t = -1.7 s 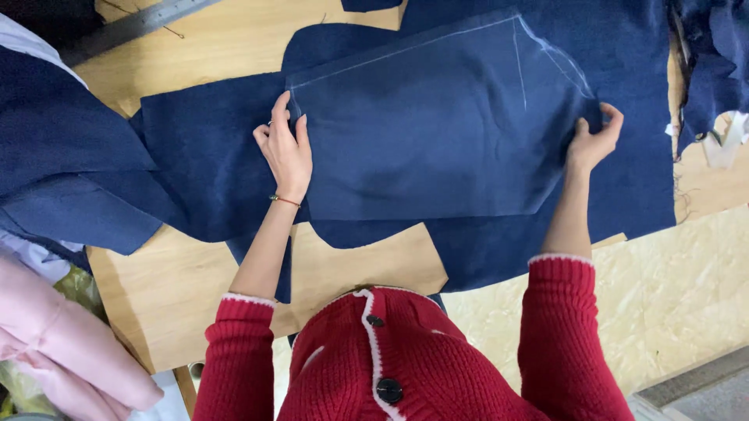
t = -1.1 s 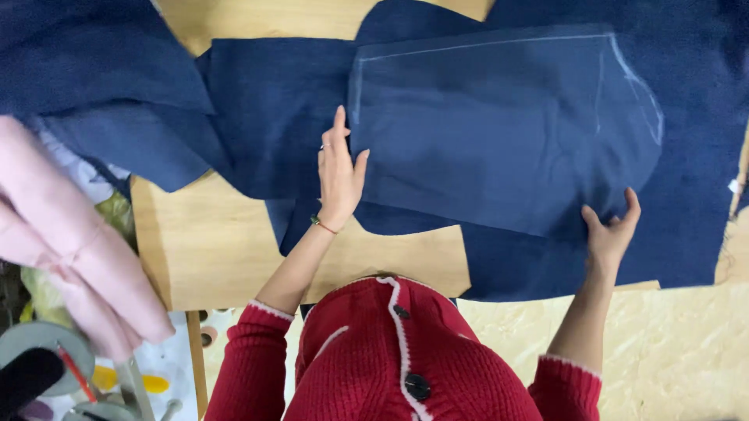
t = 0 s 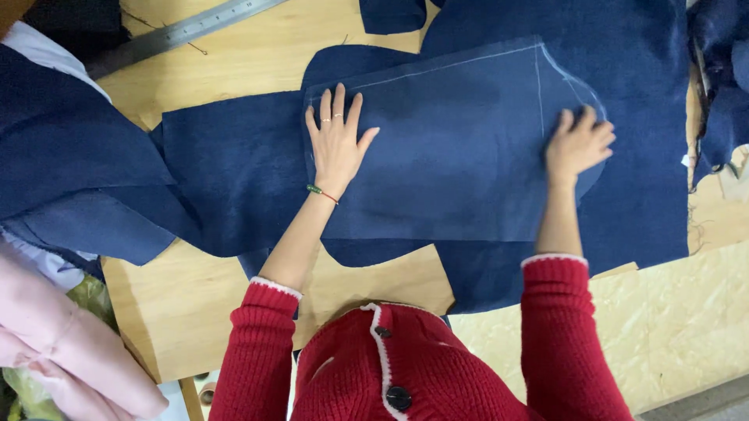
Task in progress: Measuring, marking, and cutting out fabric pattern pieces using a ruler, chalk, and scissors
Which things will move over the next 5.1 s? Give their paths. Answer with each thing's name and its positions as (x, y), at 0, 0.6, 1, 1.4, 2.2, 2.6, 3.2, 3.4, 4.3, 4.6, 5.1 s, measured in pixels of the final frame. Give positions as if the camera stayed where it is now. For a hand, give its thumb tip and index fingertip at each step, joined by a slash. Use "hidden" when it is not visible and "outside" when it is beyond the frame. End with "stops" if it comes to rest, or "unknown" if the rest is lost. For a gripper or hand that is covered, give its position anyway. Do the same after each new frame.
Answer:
left hand: (377, 128)/(358, 97) (321, 149)/(311, 154) (317, 146)/(308, 146) (344, 201)/(315, 175) (339, 201)/(313, 170) (333, 177)/(299, 151) (334, 165)/(297, 131) (330, 165)/(301, 135) (342, 172)/(318, 139) (296, 169)/(265, 143) (303, 191)/(278, 166)
right hand: (563, 112)/(585, 108) (595, 150)/(606, 155) (609, 158)/(618, 161) (560, 202)/(599, 183) (560, 209)/(578, 194) (606, 166)/(622, 164) (588, 138)/(609, 150) (590, 136)/(611, 148) (540, 125)/(558, 104) (577, 123)/(598, 109) (587, 147)/(611, 141)

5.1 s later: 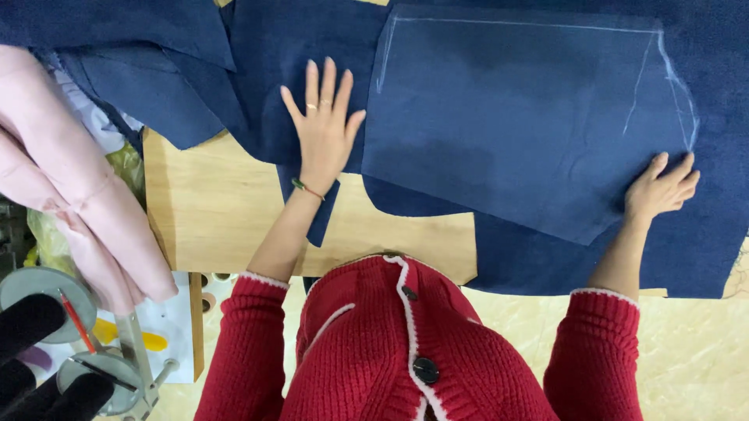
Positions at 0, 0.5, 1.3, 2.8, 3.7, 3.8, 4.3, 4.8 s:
chalk-marked blue fabric sleeve piece: (529, 117) (534, 120) (551, 114) (544, 114) (547, 127) (543, 124) (531, 120) (541, 124)
left hand: (365, 108)/(348, 74) (387, 127)/(371, 120) (386, 109)/(375, 91) (392, 81)/(387, 57) (479, 153)/(474, 115) (516, 159)/(517, 120) (657, 150)/(669, 108) (621, 119)/(617, 80)
right hand: (667, 152)/(697, 153) (683, 158)/(693, 165) (715, 151)/(718, 156) (655, 67)/(690, 52) (661, 180)/(693, 174) (677, 162)/(709, 155) (685, 109)/(707, 107) (638, 97)/(657, 74)

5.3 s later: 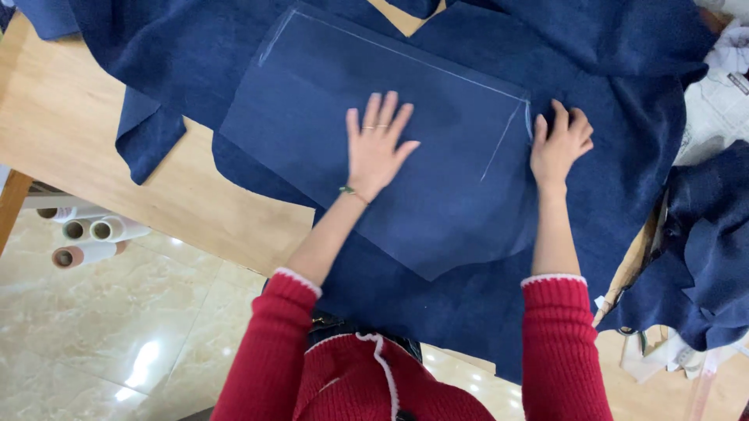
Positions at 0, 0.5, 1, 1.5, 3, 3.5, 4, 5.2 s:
chalk-marked blue fabric sleeve piece: (386, 143) (384, 147) (385, 155) (396, 149) (399, 143) (405, 150) (397, 156) (400, 137)
left hand: (419, 144)/(412, 107) (390, 315)/(406, 291) (401, 275)/(415, 269) (426, 261)/(432, 255) (428, 260)/(442, 234) (454, 253)/(455, 236) (470, 269)/(460, 247) (275, 140)/(246, 130)
right hand: (538, 118)/(553, 104) (567, 185)/(588, 173) (542, 196)/(552, 183) (531, 118)/(542, 104) (527, 147)/(538, 105) (561, 168)/(556, 138) (529, 140)/(532, 118) (333, 75)/(328, 56)

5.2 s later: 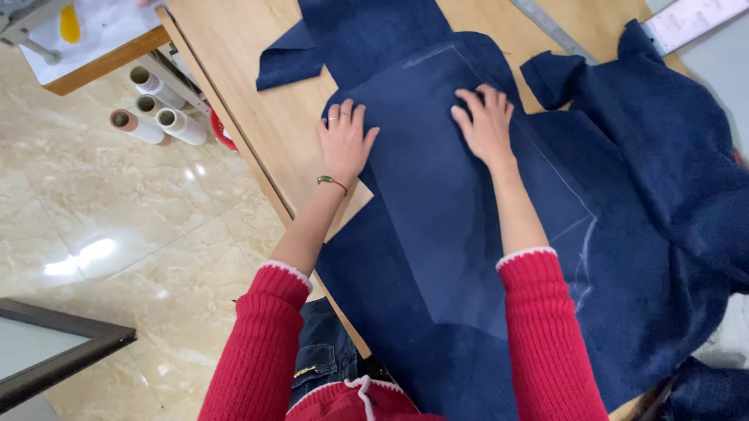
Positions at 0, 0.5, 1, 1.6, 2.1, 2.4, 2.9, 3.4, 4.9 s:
left hand: (377, 130)/(362, 109) (357, 99)/(346, 97) (354, 95)/(343, 96) (384, 144)/(372, 115) (391, 191)/(380, 162) (451, 282)/(452, 242) (455, 317)/(464, 311) (453, 315)/(452, 314) (397, 238)/(390, 214)
right hand: (455, 111)/(460, 95) (477, 71)/(487, 70) (474, 62)/(480, 62) (429, 85)/(439, 65) (458, 208)/(472, 189) (531, 287)/(553, 276) (567, 303)/(585, 305) (572, 303)/(582, 303) (559, 295)/(580, 293)

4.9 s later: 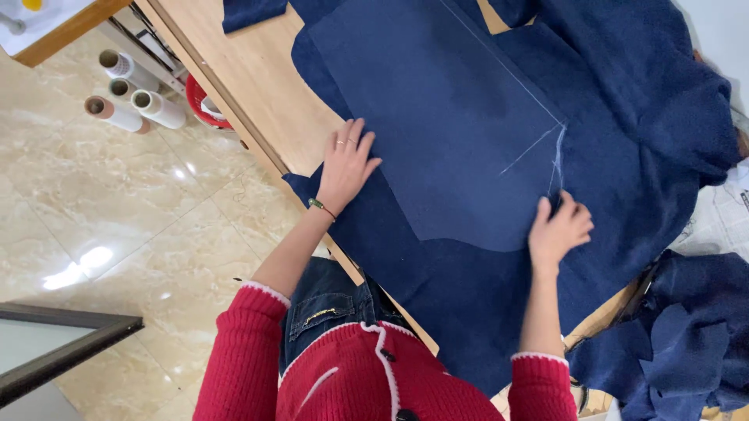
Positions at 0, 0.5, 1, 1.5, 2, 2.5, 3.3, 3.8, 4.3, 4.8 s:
chalk-marked blue fabric sleeve piece: (439, 115) (438, 114) (438, 114) (438, 114) (438, 114) (441, 105) (442, 140) (447, 154) (443, 133) (439, 141)
left hand: (381, 161)/(371, 137) (396, 225)/(395, 208) (205, 155)/(204, 143) (203, 68)/(203, 54) outside (302, 20)/(312, 11) outside outside (356, 6)/(367, 11) (358, 11)/outside
right hand: (541, 199)/(560, 194) (483, 153)/(504, 142) (320, 66)/(329, 45) (349, 38)/(357, 23) (296, 32)/(300, 18) (386, 139)/(399, 120) (440, 236)/(440, 243) (443, 174)/(452, 180) (492, 222)/(501, 230) (498, 247)/(503, 255)

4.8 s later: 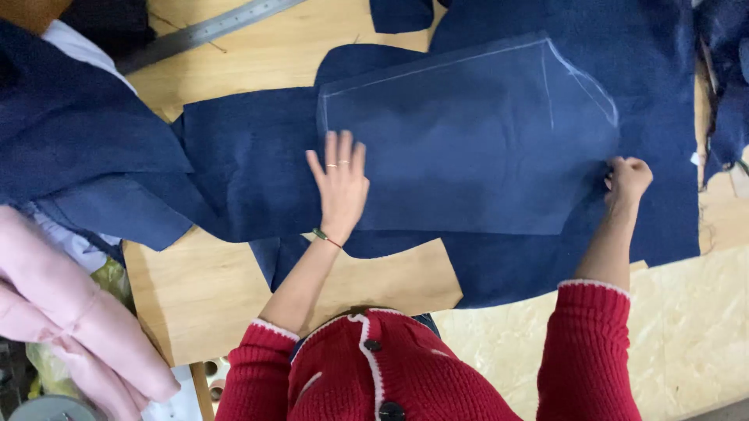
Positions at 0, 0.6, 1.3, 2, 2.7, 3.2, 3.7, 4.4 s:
left hand: (361, 174)/(363, 147) (368, 160)/(345, 129) (310, 133)/(287, 102) (293, 202)/(275, 176) (361, 238)/(362, 221) (333, 253)/(324, 244) (345, 259)/(341, 244) (441, 234)/(434, 205)
right hand: (610, 158)/(625, 161) (477, 122)/(493, 108) (407, 143)/(422, 123) (542, 251)/(564, 249) (544, 217)/(563, 212) (557, 206)/(575, 195) (570, 200)/(581, 190) (575, 151)/(590, 130)

